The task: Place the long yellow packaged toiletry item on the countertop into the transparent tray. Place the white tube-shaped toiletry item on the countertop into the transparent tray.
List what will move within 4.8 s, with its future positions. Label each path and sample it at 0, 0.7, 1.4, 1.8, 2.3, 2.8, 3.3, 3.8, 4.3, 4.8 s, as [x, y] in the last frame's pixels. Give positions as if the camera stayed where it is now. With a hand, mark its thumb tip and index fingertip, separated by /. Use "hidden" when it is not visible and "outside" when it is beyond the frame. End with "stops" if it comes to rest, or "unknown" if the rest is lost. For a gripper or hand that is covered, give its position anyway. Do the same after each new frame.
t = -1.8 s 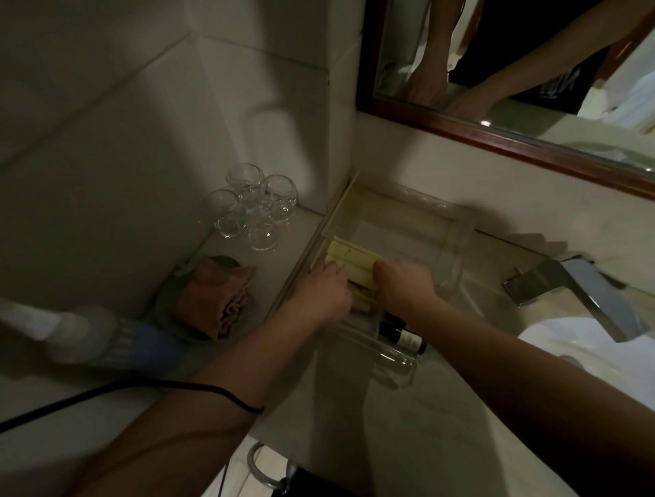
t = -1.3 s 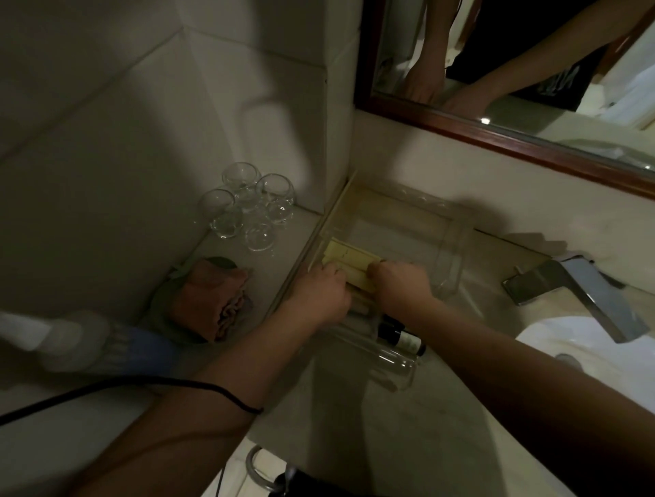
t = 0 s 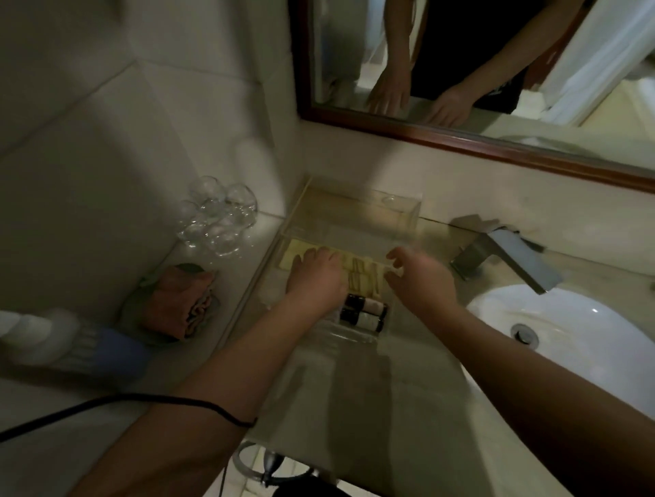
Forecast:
long white toiletry packet: hidden outside outside outside outside outside [453, 404] [361, 314] [327, 270] [320, 274]
long white toiletry packet: hidden outside outside outside outside outside [528, 417] [427, 313] [375, 270] [379, 273]
left hand: [340, 281]/[334, 263] outside outside outside outside outside [443, 398]/[392, 365] [356, 307]/[349, 303] [329, 269]/[323, 266] [322, 275]/[298, 273]
right hand: [387, 270]/[389, 253] outside outside outside outside outside [481, 416]/[471, 390] [404, 323]/[396, 305] [388, 293]/[375, 265] [385, 284]/[381, 280]

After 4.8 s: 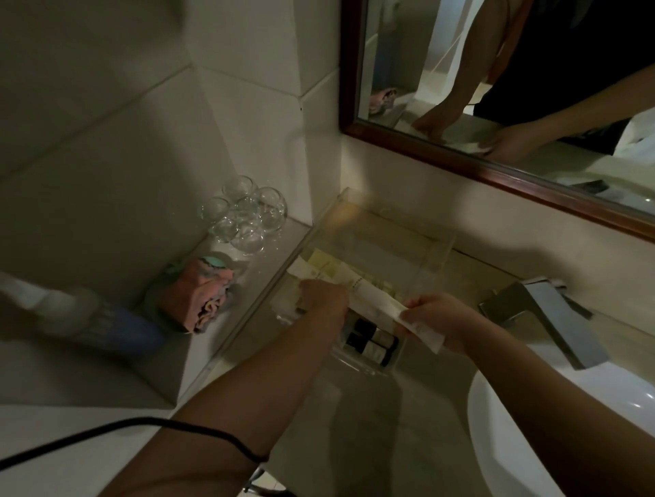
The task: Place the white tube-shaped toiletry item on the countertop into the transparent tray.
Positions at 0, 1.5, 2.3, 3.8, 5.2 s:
long white toiletry packet: [341, 291] [338, 300] [331, 284] [340, 281] [357, 222]
long white toiletry packet: [396, 310] [352, 283] [344, 269] [350, 265] [365, 210]
transparent tray: [344, 314] [344, 314] [344, 314] [344, 314] [364, 275]
left hand: [342, 292]/[320, 284] [316, 285]/[313, 272] [331, 297]/[326, 274] [338, 285]/[335, 261] [314, 280]/[310, 275]
right hand: [403, 320]/[400, 314] [395, 303]/[392, 307] [348, 317]/[374, 291] [349, 313]/[374, 289] [393, 334]/[418, 318]

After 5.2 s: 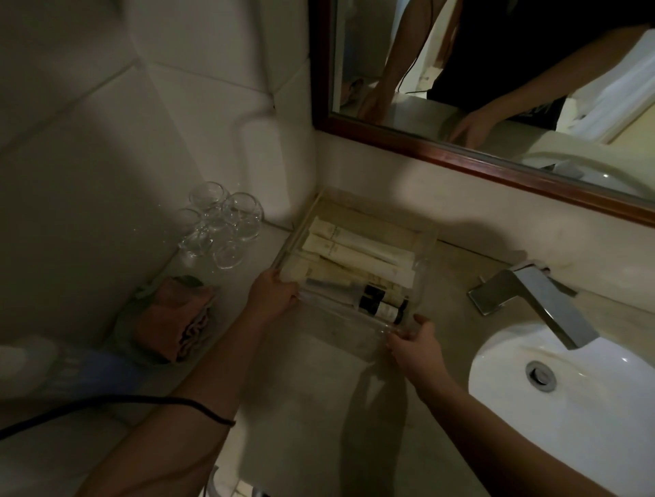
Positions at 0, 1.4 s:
transparent tray: [353, 277] [363, 246]
left hand: [302, 289]/[296, 283] [308, 284]/[297, 267]
right hand: [389, 335]/[411, 315] [400, 301]/[410, 294]

